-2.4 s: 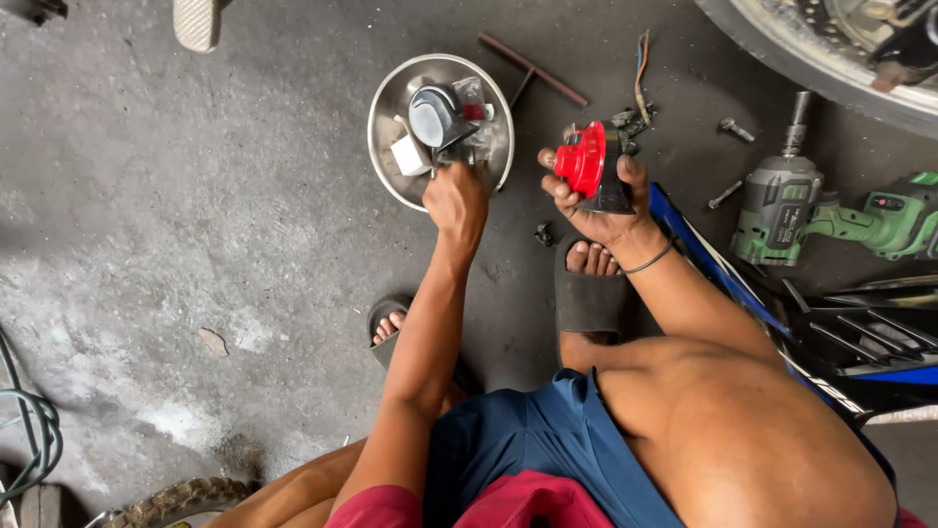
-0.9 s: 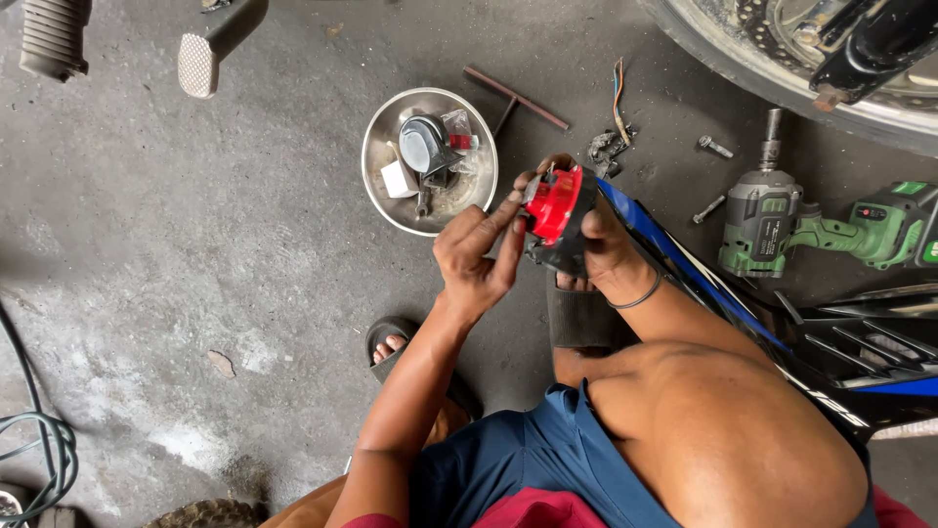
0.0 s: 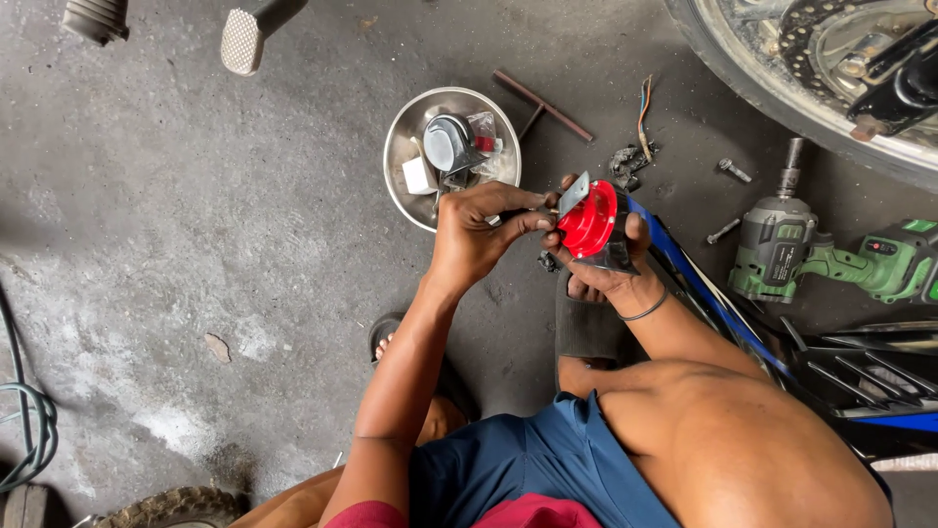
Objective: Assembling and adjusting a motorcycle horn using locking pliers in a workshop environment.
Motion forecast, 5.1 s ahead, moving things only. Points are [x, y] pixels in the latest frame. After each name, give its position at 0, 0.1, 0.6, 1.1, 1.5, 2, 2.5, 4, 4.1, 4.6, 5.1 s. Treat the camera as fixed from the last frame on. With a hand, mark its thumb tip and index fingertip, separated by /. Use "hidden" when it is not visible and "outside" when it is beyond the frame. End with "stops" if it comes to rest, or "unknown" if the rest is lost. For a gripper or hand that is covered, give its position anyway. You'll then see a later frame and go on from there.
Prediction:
red and black snail horn: [595, 224] [593, 222] [581, 218] [561, 147] [79, 249] [377, 220] [409, 217] [414, 241] [402, 251] [355, 343] [338, 387]
flat metal mounting bracket: [575, 194] [572, 191] [559, 189] [490, 91] outside [222, 145] [277, 157] hidden [261, 213] [246, 242] [219, 282]
left hand: [553, 217]/[543, 200] [553, 214]/[548, 197] [542, 199]/[531, 187] [488, 139]/[467, 110] [28, 237]/outside [217, 254]/[195, 229] [221, 289]/[216, 279] [240, 314]/[214, 311] [249, 298]/[240, 282] [258, 295]/[265, 244] [258, 347]/[242, 333]
right hand: [640, 225]/[566, 181] [635, 223]/[565, 181] [619, 223]/[555, 177] [601, 148]/[537, 44] [30, 372]/outside [418, 211]/[320, 97] [453, 203]/[351, 114] [479, 243]/[376, 133] [464, 243]/[357, 146] [386, 378]/[318, 203] [357, 448]/[302, 248]

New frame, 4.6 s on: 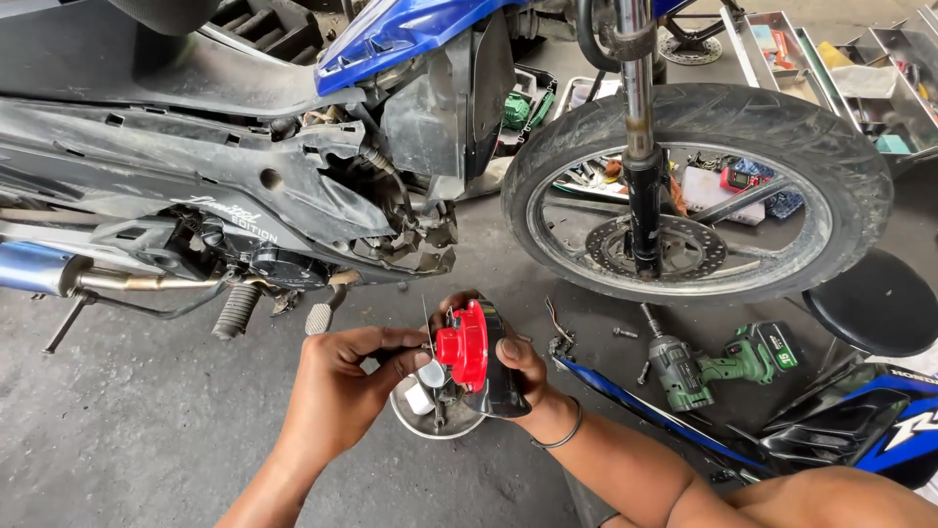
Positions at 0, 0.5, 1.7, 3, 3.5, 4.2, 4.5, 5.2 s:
left hand: [426, 357]/[425, 336] [435, 371]/[432, 359] [432, 362]/[435, 345] [441, 373]/[439, 355] [440, 373]/[435, 358] [439, 379]/[435, 352] stops
right hand: [501, 346]/[450, 308] [502, 360]/[453, 317] [514, 358]/[464, 311] [516, 362]/[463, 316] stops

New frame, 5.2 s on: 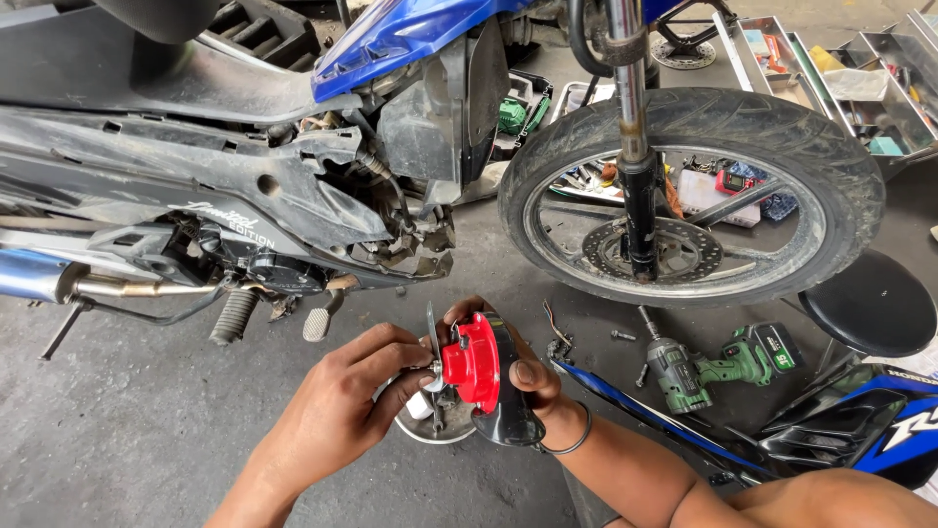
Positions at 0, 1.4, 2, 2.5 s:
red and black snail horn: [487, 371] [468, 364] [429, 280] [476, 301]
flat metal mounting bracket: [432, 336] [426, 319] [361, 230] [440, 247]
left hand: [429, 381]/[430, 360] [430, 348]/[433, 310] [376, 276]/[391, 243] [436, 291]/[436, 277]
right hand: [513, 371]/[453, 321] [491, 393]/[467, 302] [442, 350]/[402, 235] [468, 343]/[481, 255]

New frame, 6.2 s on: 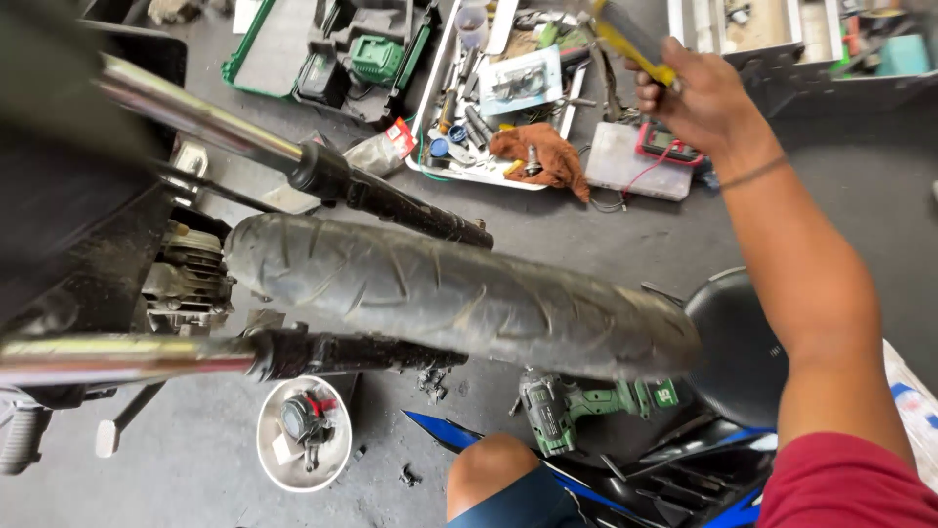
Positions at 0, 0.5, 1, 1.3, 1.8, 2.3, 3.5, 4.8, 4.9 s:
red and black snail horn: hidden [270, 492] outside outside outside outside outside stops
locking pliers with yellow grip: [633, 41] [516, 284] outside outside outside outside outside outside outside
right hand: [667, 43]/[633, 70] [760, 301]/[760, 309] outside outside outside outside outside outside outside

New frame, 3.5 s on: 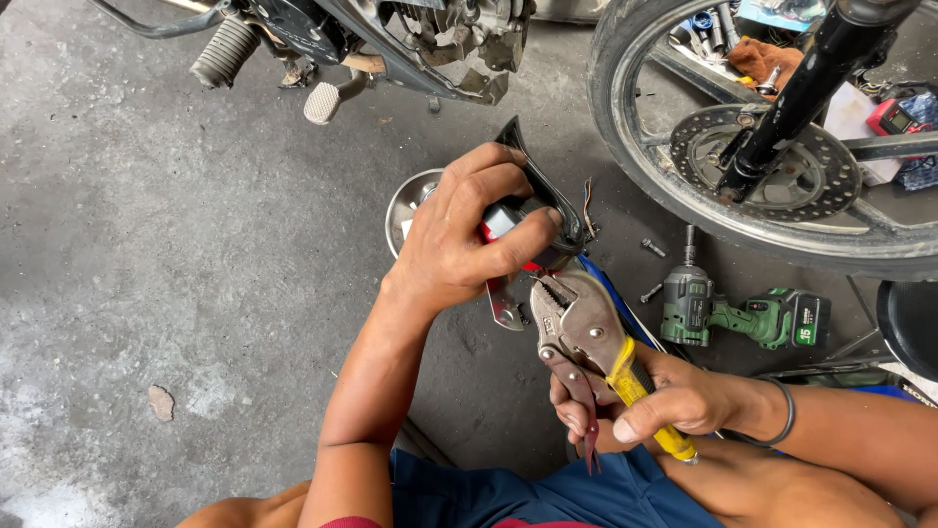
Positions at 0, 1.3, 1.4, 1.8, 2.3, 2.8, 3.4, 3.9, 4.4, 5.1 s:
flat metal mounting bracket: [503, 304] [521, 304] [520, 302] [521, 303] [516, 304] [535, 308] [539, 312] [526, 303] [529, 301] [532, 297]
left hand: [540, 207]/[552, 216] [544, 206]/[569, 213] [543, 209]/[567, 213] [539, 204]/[566, 216] [542, 206]/[561, 211] [544, 204]/[572, 217] [554, 213]/[571, 219] [548, 216]/[571, 214] [540, 207]/[572, 216] [551, 209]/[573, 223]

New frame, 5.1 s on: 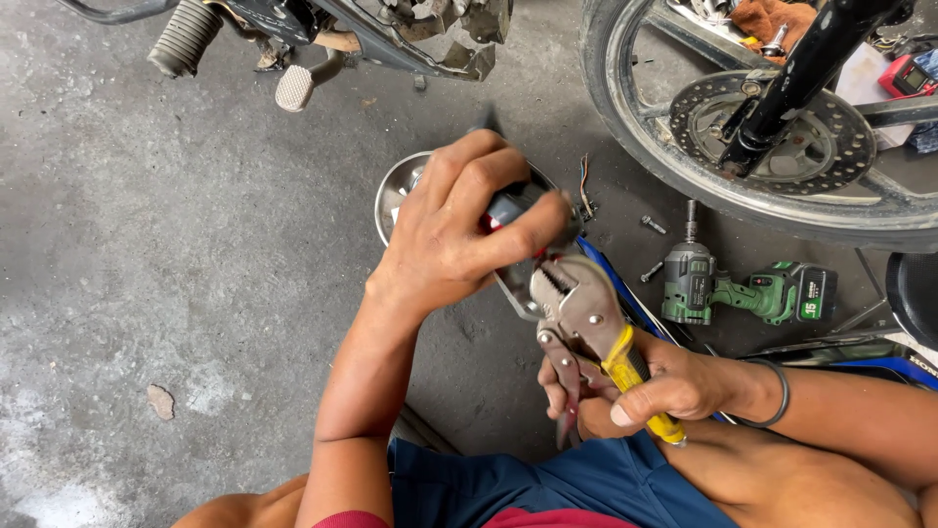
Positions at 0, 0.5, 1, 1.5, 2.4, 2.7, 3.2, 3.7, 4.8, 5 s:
red and black snail horn: [513, 208] [495, 171] [503, 168] [509, 167] [515, 167] [514, 160] [511, 163] [515, 164] [524, 171] [523, 166]
flat metal mounting bracket: [519, 293] [544, 268] [549, 264] [551, 261] [546, 271] [544, 258] [538, 256] [545, 262] [549, 272] [550, 263]
locking pliers with yellow grip: [595, 345] [597, 326] [596, 321] [590, 322] [594, 324] [589, 319] [586, 316] [583, 316] [587, 327] [588, 325]
left hand: [535, 197]/[560, 212] [548, 181]/[554, 190] [539, 184]/[557, 194] [542, 188]/[560, 195] [546, 198]/[566, 206] [542, 181]/[565, 193] [533, 174]/[552, 187] [539, 185]/[560, 196] [550, 190]/[571, 207] [547, 188]/[569, 199]
right hand: [617, 426]/[554, 393] [608, 396]/[546, 340] [609, 390]/[548, 345] [605, 388]/[549, 351] [613, 392]/[560, 365] [611, 392]/[553, 356] [607, 387]/[545, 351] [605, 384]/[547, 351] [613, 396]/[554, 371] [612, 397]/[548, 368]

